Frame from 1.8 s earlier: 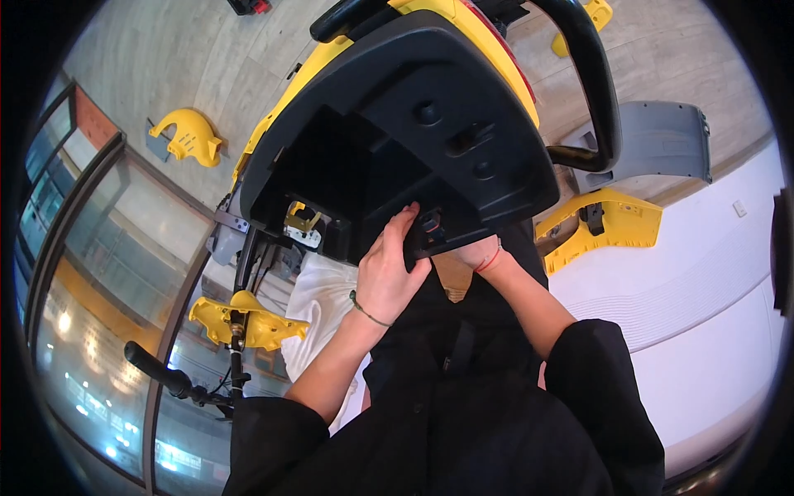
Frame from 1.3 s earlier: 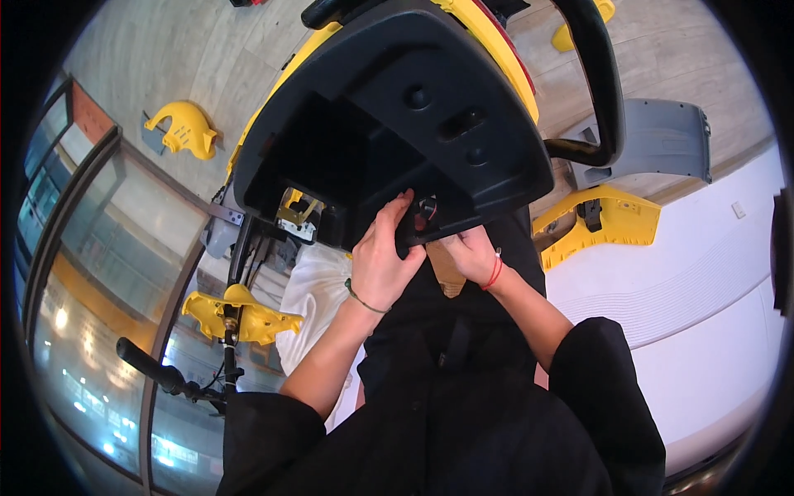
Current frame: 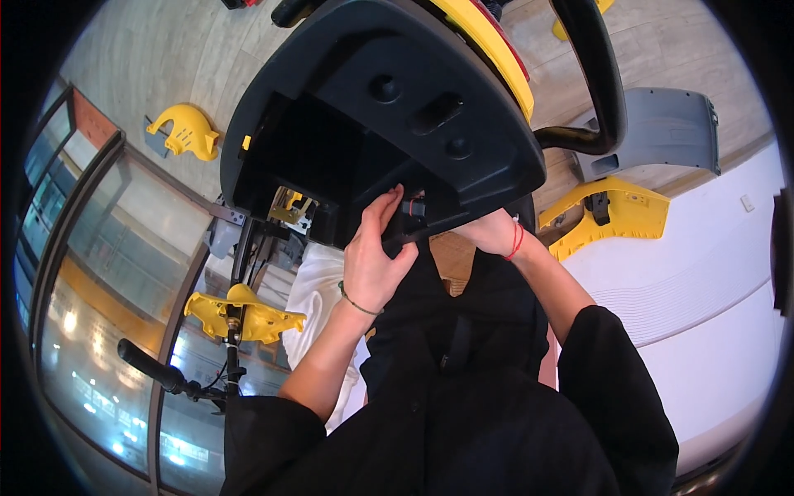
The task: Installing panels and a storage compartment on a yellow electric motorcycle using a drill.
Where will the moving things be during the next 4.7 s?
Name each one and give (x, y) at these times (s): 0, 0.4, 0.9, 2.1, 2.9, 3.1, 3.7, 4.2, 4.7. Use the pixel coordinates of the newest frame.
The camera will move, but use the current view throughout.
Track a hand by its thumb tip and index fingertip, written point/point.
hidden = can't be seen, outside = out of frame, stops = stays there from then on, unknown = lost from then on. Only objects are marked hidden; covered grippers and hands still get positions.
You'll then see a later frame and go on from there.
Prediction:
black plastic storage compartment: (372, 124) (377, 124) (377, 123) (415, 129) (411, 140) (417, 147) (421, 153) (417, 156) (407, 142)
black power cable with plug: (414, 207) (419, 209) (419, 202) (448, 206) (441, 231) (442, 249) (438, 251) (424, 258) (417, 257)
left hand: (410, 238)/(391, 195) (414, 238)/(392, 193) (418, 218)/(409, 191) (415, 228)/(402, 178) (411, 249)/(400, 202) (408, 260)/(399, 214) (408, 266)/(399, 217) (407, 268)/(396, 218) (430, 276)/(417, 218)
right hand: (441, 223)/(436, 205) (434, 228)/(425, 197) (442, 226)/(433, 203) (458, 224)/(451, 208) (446, 248)/(447, 226) (433, 260)/(430, 239) (419, 266)/(414, 243) (426, 251)/(421, 225) (435, 282)/(431, 239)

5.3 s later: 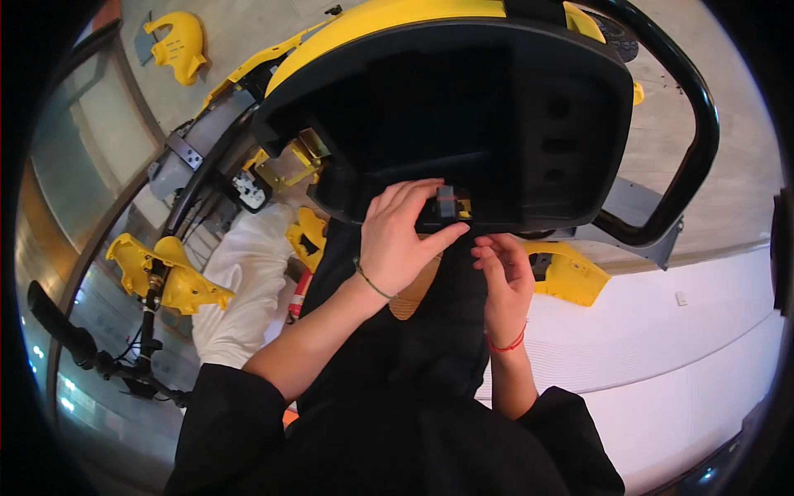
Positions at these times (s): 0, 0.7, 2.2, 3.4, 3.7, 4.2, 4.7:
black plastic storage compartment: (447, 130) (453, 119) (451, 120) (490, 138) (499, 135) stops
black power cable with plug: (447, 202) (372, 277) (628, 295) (630, 315) (678, 343) (367, 275) (439, 224)
left hand: (457, 227)/(440, 191) (427, 311)/(395, 241) (286, 158)/(282, 148) (252, 214)/(261, 207) (228, 271)/(227, 293) (237, 226)/(248, 229) (271, 220)/(266, 203)
right hand: (486, 252)/(493, 233) (502, 235)/(491, 222) (406, 239)/(408, 237) (441, 228)/(467, 202) (459, 254)/(460, 260) (454, 202)/(457, 227) (497, 215)/(494, 231)

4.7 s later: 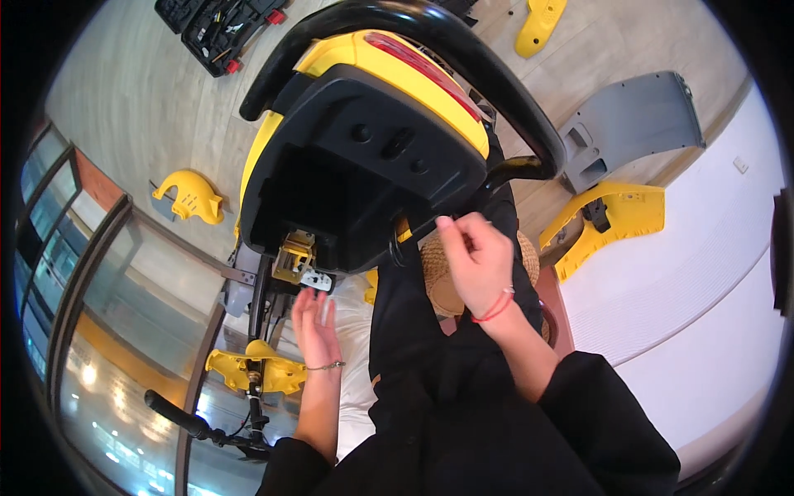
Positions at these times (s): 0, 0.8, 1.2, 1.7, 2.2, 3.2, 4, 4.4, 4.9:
black plastic storage compartment: (354, 176) (351, 187) (358, 191) (373, 172) (348, 100) (331, 190) (324, 199) (328, 206) (337, 222)
left hand: (306, 303)/(302, 291) (291, 182)/(259, 148) (281, 195)/(252, 158) (282, 188)/(257, 156) (282, 287)/(261, 268) (257, 245)/(234, 237) (270, 219)/(247, 203) (272, 214)/(247, 199) (265, 204)/(234, 186)
right hand: (441, 224)/(452, 236) (406, 96)/(418, 47) (410, 87)/(422, 35) (428, 62)/(435, 46) (458, 78)/(505, 42) (365, 251)/(360, 246) (359, 252)/(360, 243) (362, 252)/(363, 247) (468, 447)/(466, 456)

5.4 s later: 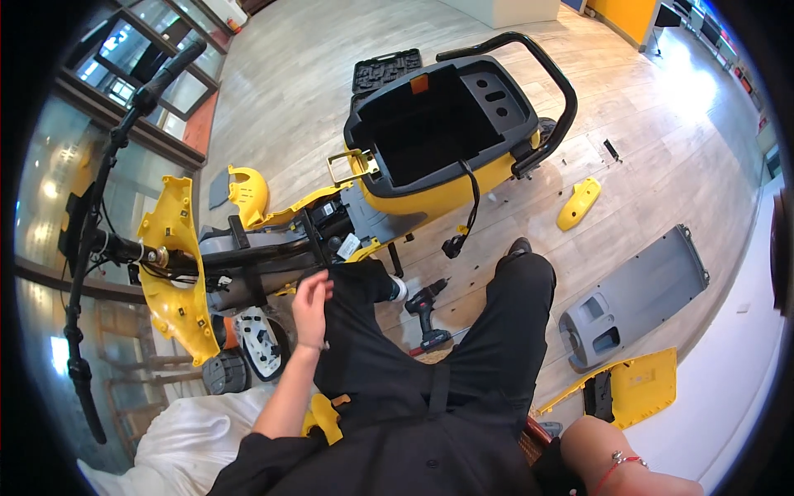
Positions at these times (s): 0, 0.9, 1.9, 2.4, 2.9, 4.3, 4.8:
black power cable with plug: (455, 243) (455, 243) (455, 243) (455, 243) (455, 243) (511, 220) (430, 267)
left hand: (321, 282)/(325, 272) (310, 322)/(314, 309) (396, 215)/(406, 201) (369, 296)/(361, 276) (343, 278)/(334, 276) (357, 322)/(345, 318) (415, 411)/(410, 409)

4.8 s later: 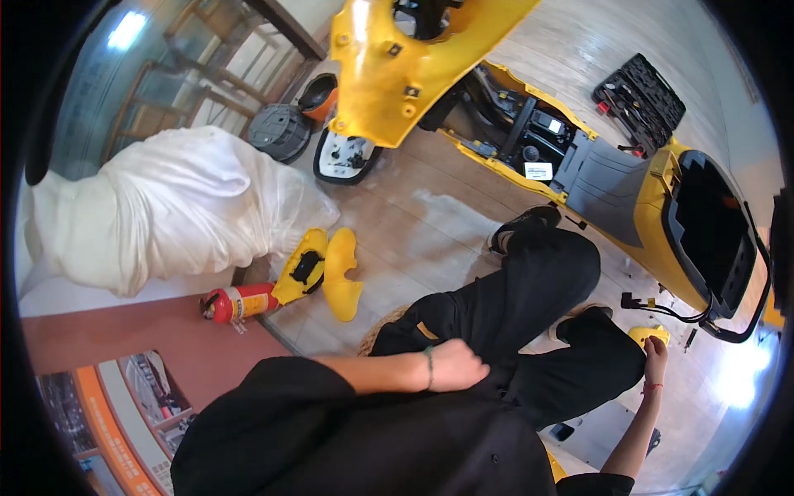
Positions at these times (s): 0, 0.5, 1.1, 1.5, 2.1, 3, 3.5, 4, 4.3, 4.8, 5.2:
yellow handlebar housing cover: (409, 50) (409, 50) (409, 50) (409, 50) (409, 50) outside outside hidden outside outside outside
left hand: (472, 373)/(470, 367) (467, 355)/(463, 347) (472, 346)/(466, 338) (459, 346)/(448, 341) (436, 307)/(434, 304) (416, 257)/(419, 249) (447, 319)/(451, 313) (442, 319)/(443, 311) (440, 318)/(442, 310) (441, 320)/(442, 312) (430, 322)/(432, 317)
right hand: (648, 340)/(648, 337) (625, 369)/(628, 387) (613, 374)/(609, 389) (578, 365)/(585, 368) (549, 109)/(540, 93) outside unknown

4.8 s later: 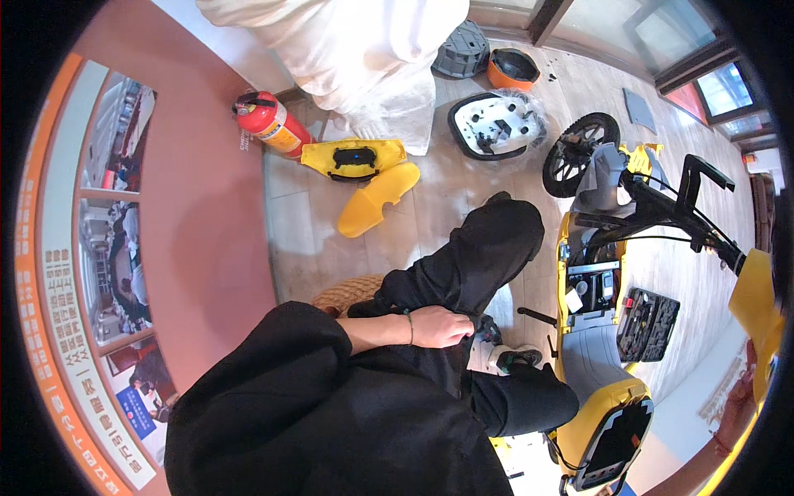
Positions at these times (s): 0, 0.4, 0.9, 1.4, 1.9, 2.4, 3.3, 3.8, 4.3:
yellow handlebar housing cover: (757, 316) (734, 305) (725, 289) (740, 304) (743, 295) (749, 282) (762, 306) hidden hidden
left hand: (462, 338)/(467, 333) (454, 331)/(458, 329) (455, 332)/(457, 330) (459, 329)/(462, 327) (703, 314)/(708, 263) (744, 226)/(753, 206) unknown

